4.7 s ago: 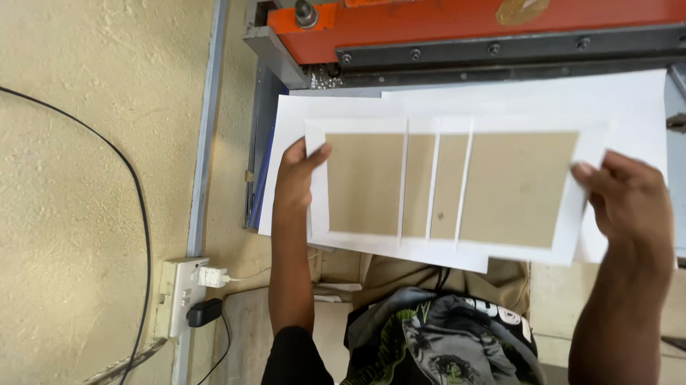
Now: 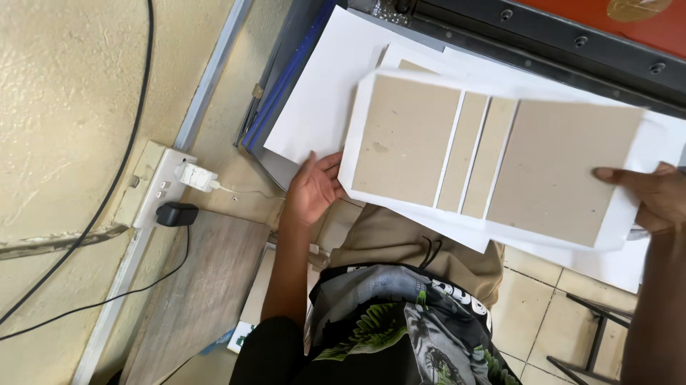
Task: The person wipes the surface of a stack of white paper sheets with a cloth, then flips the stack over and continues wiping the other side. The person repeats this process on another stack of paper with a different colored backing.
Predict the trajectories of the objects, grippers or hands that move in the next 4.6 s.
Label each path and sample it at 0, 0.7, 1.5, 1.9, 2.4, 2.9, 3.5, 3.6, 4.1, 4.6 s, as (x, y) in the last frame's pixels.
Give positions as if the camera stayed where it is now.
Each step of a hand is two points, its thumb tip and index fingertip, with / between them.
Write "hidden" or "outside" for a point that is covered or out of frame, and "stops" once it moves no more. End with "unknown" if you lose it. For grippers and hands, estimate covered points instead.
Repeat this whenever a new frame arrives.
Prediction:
cardboard book cover with white paper flaps: (493, 160) (491, 161) (480, 143) (474, 138) (471, 154) (465, 159) stops
left hand: (312, 153)/(346, 154) (391, 120)/(382, 101) (407, 64)/(398, 53) (428, 31)/(430, 2) (414, 92)/(412, 59) (426, 96)/(434, 77) (429, 99)/(444, 87) (446, 103)/(459, 93) (499, 131)/(512, 121) (535, 143)/(555, 128)
right hand: (653, 176)/(647, 168) (609, 151)/(627, 138) (576, 147)/(590, 127) (565, 152)/(582, 121) (558, 150)/(574, 119) (551, 158)/(574, 131) (548, 160)/(567, 132) (549, 158)/(565, 128) (557, 168)/(557, 145) (600, 219)/(622, 201)

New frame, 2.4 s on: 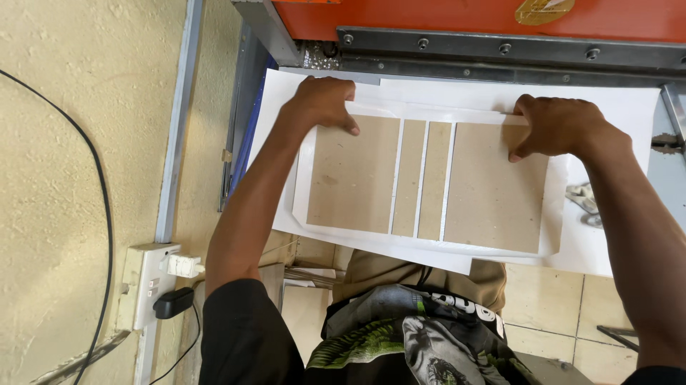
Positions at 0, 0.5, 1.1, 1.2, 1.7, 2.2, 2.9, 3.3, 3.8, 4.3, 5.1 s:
crumpled grey-white cloth: (583, 201) (583, 201) (583, 201) (583, 201) (583, 201) (620, 180) (576, 102) (569, 108) (567, 122) (503, 82) (561, 71)
left hand: (357, 135)/(349, 102) (372, 133)/(375, 112) (376, 135)/(387, 119) (392, 135)/(401, 123) (450, 151)/(460, 137) (488, 156)/(503, 136) (492, 150)/(497, 158) (478, 157)/(477, 129) (469, 155)/(463, 147) (457, 162)/(440, 131) (413, 135)/(416, 129)
right hand: (511, 158)/(523, 120) (510, 165)/(528, 130) (509, 165)/(522, 130) (510, 162)/(520, 126) (520, 171)/(514, 147) (581, 210)/(600, 185) (532, 136)/(519, 140) (552, 143)/(536, 145) (571, 145)/(550, 151) (505, 151)/(499, 140) (477, 159)/(497, 127)

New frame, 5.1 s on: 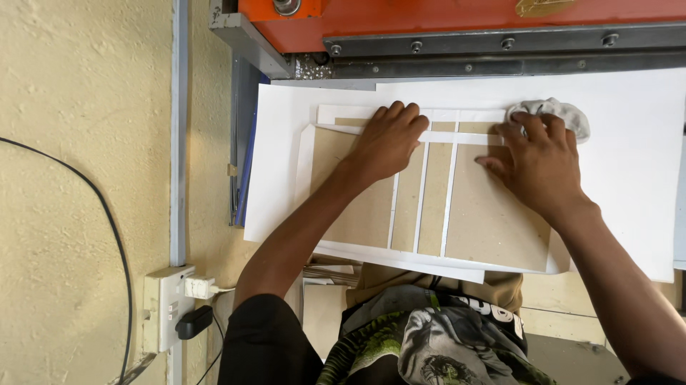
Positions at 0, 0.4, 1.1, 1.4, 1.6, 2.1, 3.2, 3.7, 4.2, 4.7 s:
cardboard book cover with white paper flaps: (429, 197) (430, 196) (442, 195) (445, 189) stops
crumpled grey-white cloth: (552, 115) hidden hidden hidden (492, 171) (496, 167) (552, 187) (545, 177) (546, 173) (537, 160)
left hand: (413, 140)/(414, 134) (392, 130)/(394, 132) (433, 130)/(439, 133) (435, 124)/(443, 126) (440, 122)/(452, 122) (462, 136)/(476, 114) (449, 135)/(456, 132) (443, 136)/(454, 132) (442, 139)/(453, 134) (464, 156)/(479, 125)
right hand: (482, 162)/(502, 126) (561, 138)/(537, 137) (477, 142)/(482, 136) (482, 134)/(485, 131) (488, 128)/(490, 127) (493, 126)/(493, 120) (481, 140)/(479, 136) (478, 135)/(478, 137) (472, 135)/(475, 140) (470, 164)/(472, 148)

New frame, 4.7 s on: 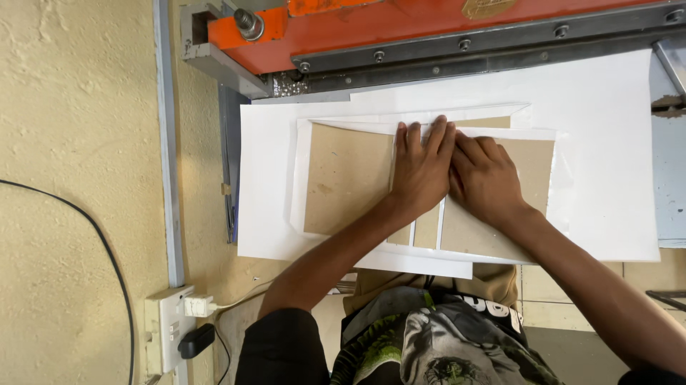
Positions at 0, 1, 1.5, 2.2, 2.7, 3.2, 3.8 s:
cardboard book cover with white paper flaps: (427, 190) (428, 190) (427, 193) (426, 193) (437, 200) (444, 201) (438, 199)
crumpled grey-white cloth: (499, 149) (483, 129) (527, 153) (419, 132) (442, 183) (329, 142) (275, 133)
left hand: (441, 157)/(451, 126) (432, 159)/(440, 153) (430, 160)/(438, 134) (427, 161)/(401, 133) (430, 174)/(401, 139) (385, 169)/(375, 149) (359, 167)/(343, 158)
right hand: (447, 164)/(448, 149) (492, 135)/(494, 136) (542, 142)/(545, 150) (466, 136)/(459, 130) (485, 163)/(489, 140) (387, 142)/(382, 142) (336, 145)/(339, 148)

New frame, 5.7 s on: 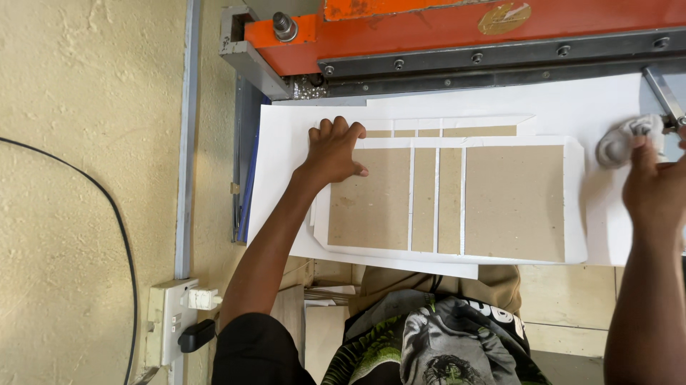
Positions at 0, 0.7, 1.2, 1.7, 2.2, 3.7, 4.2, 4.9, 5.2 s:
cardboard book cover with white paper flaps: (445, 200) (472, 205) (459, 211) (457, 202) (462, 208) (499, 179) (358, 119) (411, 185) (413, 184)
left hand: (367, 174)/(360, 139) (365, 157)/(360, 135) (281, 234)/(295, 245) (259, 244)/(274, 255) (239, 253)/(264, 261) (409, 216)/(420, 181) (282, 164)/(283, 159) (412, 207)/(416, 181) (454, 153)/(457, 129)

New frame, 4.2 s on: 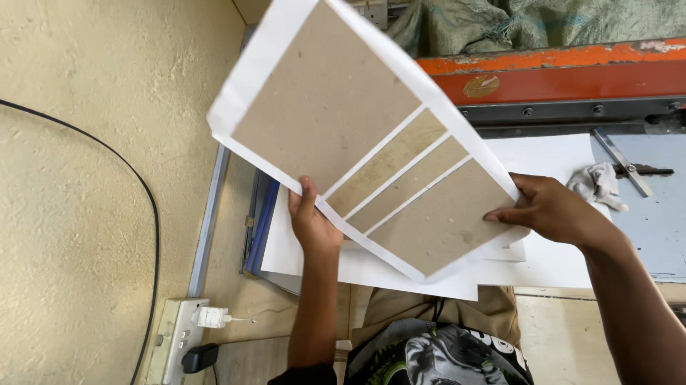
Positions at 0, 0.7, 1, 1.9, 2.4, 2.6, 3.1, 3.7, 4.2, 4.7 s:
cardboard book cover with white paper flaps: (370, 150) (409, 220) (411, 219) (412, 219) (415, 217) (415, 213) (414, 213) (417, 213) (413, 216) (410, 225)
crumpled grey-white cloth: (597, 185) (597, 185) (597, 185) (597, 167) (505, 167) (501, 167) (501, 165) (512, 174) (498, 161) hidden
left hand: (308, 181)/(308, 180) (412, 229)/(414, 209) (445, 192)/(447, 174) (480, 204)/(480, 181) (479, 205)/(473, 187) (463, 199)/(445, 168) (442, 194)/(439, 181) (436, 197)/(435, 191) (407, 202)/(412, 172) (407, 201)/(413, 177)
right hand: (491, 215)/(486, 200) (482, 193)/(481, 177) (496, 196)/(490, 176) (599, 192)/(585, 181) (517, 198)/(507, 196) (513, 194)/(505, 195) (510, 200)/(498, 193) (526, 199)/(518, 199) (511, 187)/(495, 178) (446, 195)/(446, 184)

